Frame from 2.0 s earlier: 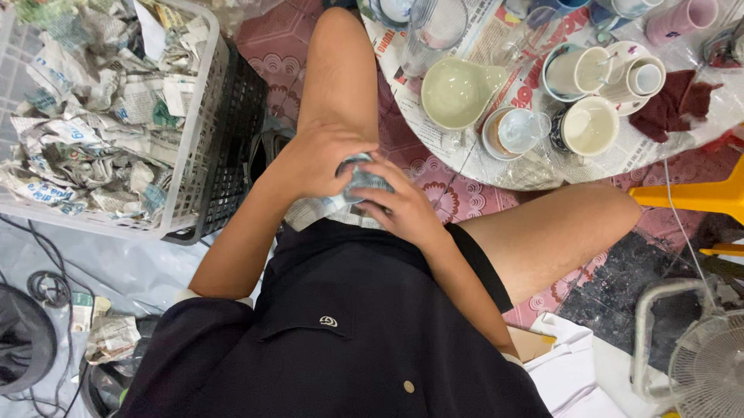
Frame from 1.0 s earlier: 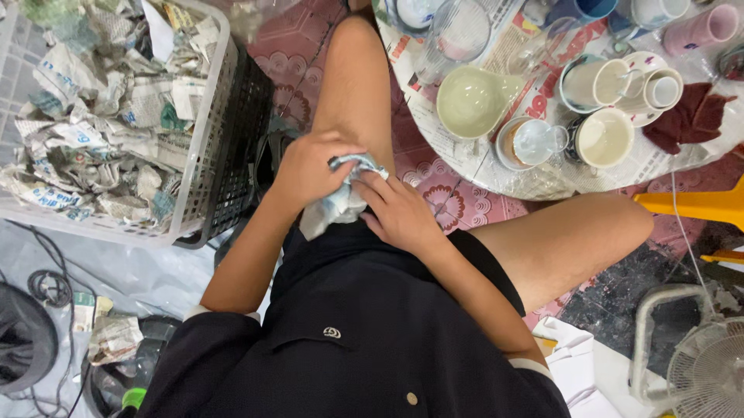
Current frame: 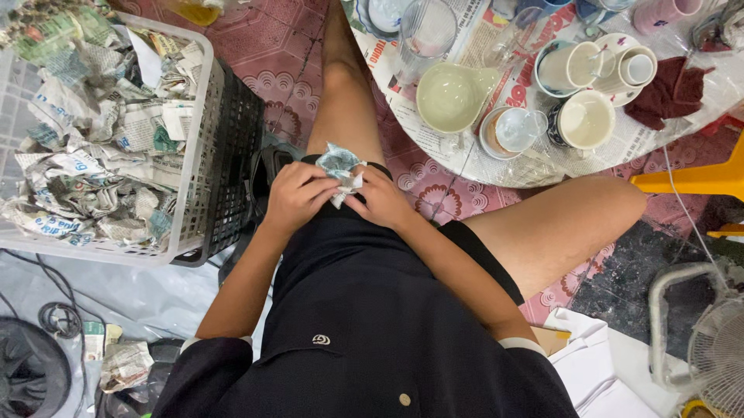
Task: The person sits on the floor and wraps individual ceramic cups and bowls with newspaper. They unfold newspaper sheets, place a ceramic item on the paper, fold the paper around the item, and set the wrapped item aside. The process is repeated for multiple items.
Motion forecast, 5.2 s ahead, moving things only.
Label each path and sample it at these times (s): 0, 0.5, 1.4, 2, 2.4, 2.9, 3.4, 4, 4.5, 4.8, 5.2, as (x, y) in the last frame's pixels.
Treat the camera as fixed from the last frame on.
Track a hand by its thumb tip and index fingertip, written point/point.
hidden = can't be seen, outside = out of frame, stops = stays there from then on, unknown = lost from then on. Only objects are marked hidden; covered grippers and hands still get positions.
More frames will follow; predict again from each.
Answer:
cup wrapped in blue-tinted newspaper: (341, 170) (340, 168) (351, 162) (401, 172) (413, 173) (562, 178) (704, 50) outside outside stops
left hand: (336, 190)/(334, 182) (337, 180)/(332, 176) (343, 184)/(330, 144) (373, 180)/(376, 161) (400, 186)/(406, 181) (547, 159)/(552, 167) (605, 86)/(611, 80) (592, 85)/(599, 85) (582, 92)/(607, 57) (552, 91)/(587, 32) (474, 90)/(494, 39)
right hand: (346, 199)/(344, 183) (345, 203)/(349, 161) (365, 181)/(364, 167) (435, 167)/(412, 147) (454, 152)/(434, 141) (540, 189)/(614, 143) (677, 57)/outside outside outside outside (540, 34)/outside

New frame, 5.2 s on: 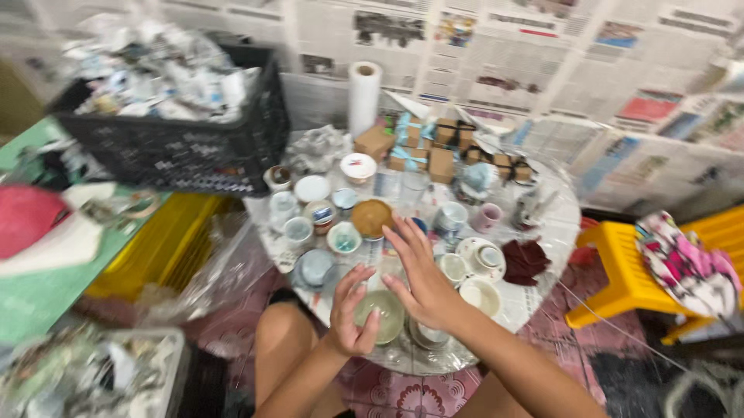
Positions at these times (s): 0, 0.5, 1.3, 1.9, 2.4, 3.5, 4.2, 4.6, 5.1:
newspaper sheet with red headline: hidden hidden outside outside outside (381, 332) (379, 337) (379, 335) (384, 331)
left hand: (373, 309)/(364, 286) outside/(207, 412) (145, 408)/(131, 404) (115, 414)/outside outside (376, 332)/(379, 323) (370, 336)/(384, 323) (376, 344)/(387, 331) (375, 343)/(381, 315)
right hand: (385, 279)/(386, 229) outside/(215, 382) outside outside outside (402, 337)/(398, 332) (387, 344)/(389, 345) (388, 344)/(390, 343) (391, 342)/(392, 338)

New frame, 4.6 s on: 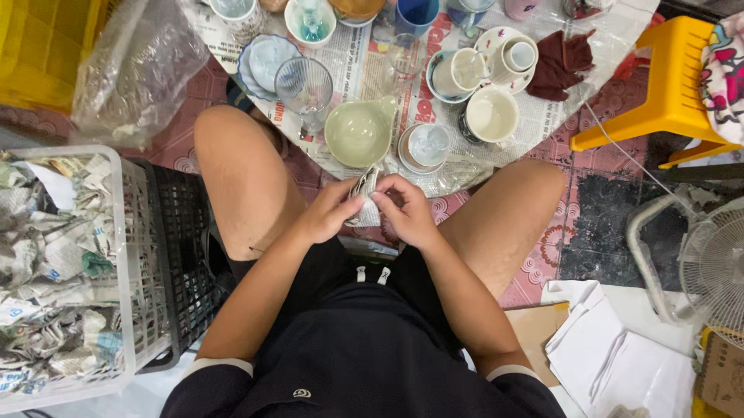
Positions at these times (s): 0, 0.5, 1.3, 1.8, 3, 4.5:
newspaper sheet with red headline: (365, 197) (373, 197) (366, 194) (362, 196) (374, 143) (227, 221)
left hand: (360, 199)/(374, 182) (360, 199)/(367, 164) (323, 173)/(351, 170) (316, 185)/(336, 182) (346, 190)/(341, 163) (315, 254)/(309, 207)
right hand: (376, 197)/(378, 195) (379, 196)/(381, 191) (406, 186)/(405, 188) (411, 178)/(408, 179) (409, 209)/(422, 192) (339, 191)/(346, 159)

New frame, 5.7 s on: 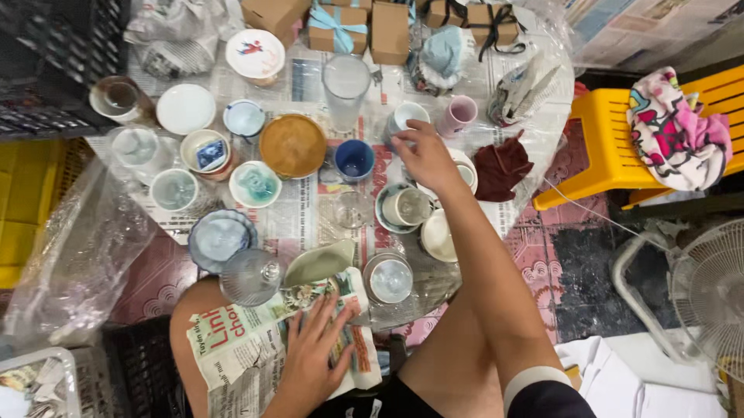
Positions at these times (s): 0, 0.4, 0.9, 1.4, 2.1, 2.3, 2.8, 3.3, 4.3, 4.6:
newspaper sheet with red headline: (279, 343) (273, 328) (280, 349) (263, 367) (236, 367) (238, 369) outside outside outside outside
small white cup with blue pattern: (408, 118) (402, 120) (417, 107) (313, 263) (252, 377) (253, 388) outside outside hidden hidden
left hand: (349, 349)/(348, 305) (342, 339)/(345, 303) (339, 344)/(336, 309) (308, 375)/(295, 339) (174, 413)/(122, 411) (179, 387)/(156, 379) outside outside outside outside
right hand: (398, 145)/(398, 138) (391, 143)/(388, 139) (410, 139)/(404, 127) (334, 309)/(336, 305) (261, 416)/(251, 412) outside outside (257, 384)/(260, 347) (269, 412)/(249, 392) (283, 384)/(276, 378)

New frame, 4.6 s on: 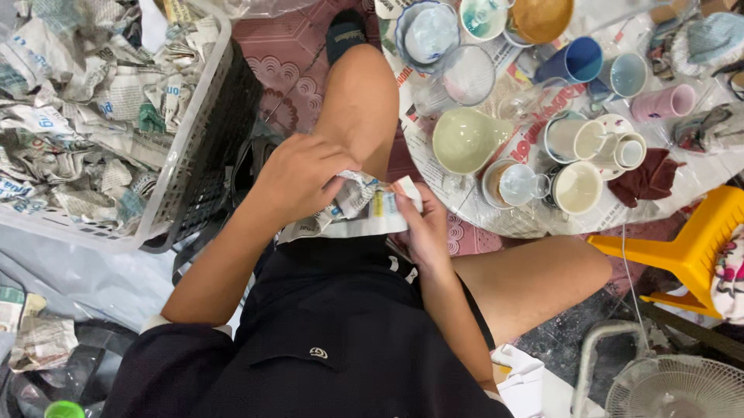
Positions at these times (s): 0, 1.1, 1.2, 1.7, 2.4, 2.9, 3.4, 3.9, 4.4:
newspaper sheet with red headline: (355, 206) (342, 185) (349, 188) (351, 183) (543, 176) (669, 118) (644, 51) (644, 51) (743, 29)
left hand: (344, 181)/(353, 171) (323, 209)/(335, 200) (334, 208)/(345, 198) (340, 197)/(330, 171) (486, 200)/(494, 174) (584, 189)/(620, 158) (563, 172)/(575, 145) (550, 182)/(559, 144) (546, 183)/(574, 157)
right hand: (399, 196)/(393, 189) (357, 206)/(355, 182) (356, 212)/(357, 186) (344, 223)/(338, 208) (512, 206)/(521, 194) (648, 145)/(662, 138) (637, 54)/(655, 49) (618, 68)/(622, 70) (663, 94)/(658, 94)

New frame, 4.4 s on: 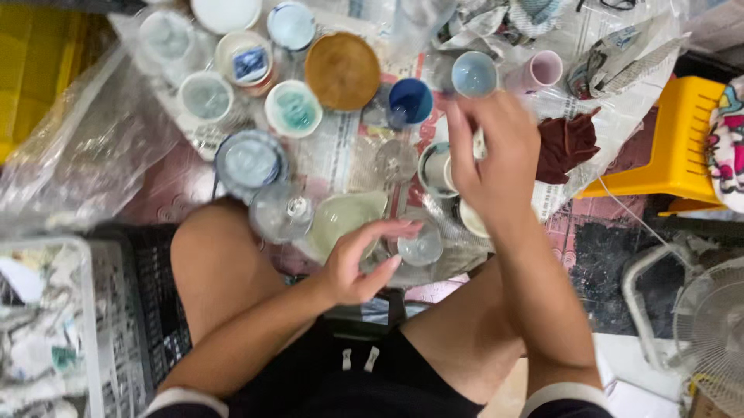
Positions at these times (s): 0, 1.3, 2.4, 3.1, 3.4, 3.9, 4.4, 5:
newspaper piece with blue lettering: hidden (45, 369) (241, 354) (311, 305) (299, 320) (331, 309) (323, 307) (345, 301)
left hand: (396, 259)/(405, 223) (60, 386)/(57, 385) (226, 392)/(217, 392) (293, 307)/(291, 314) (293, 302)/(303, 302) (329, 329)/(320, 327) (314, 309)/(324, 305) (326, 333)/(307, 322)
right hand: (448, 121)/(445, 122) outside/(158, 398) (252, 379)/(242, 337) (351, 305)/(343, 290) (311, 348)/(310, 314) (336, 320)/(333, 303) (344, 321)/(341, 303) (388, 275)/(387, 273)

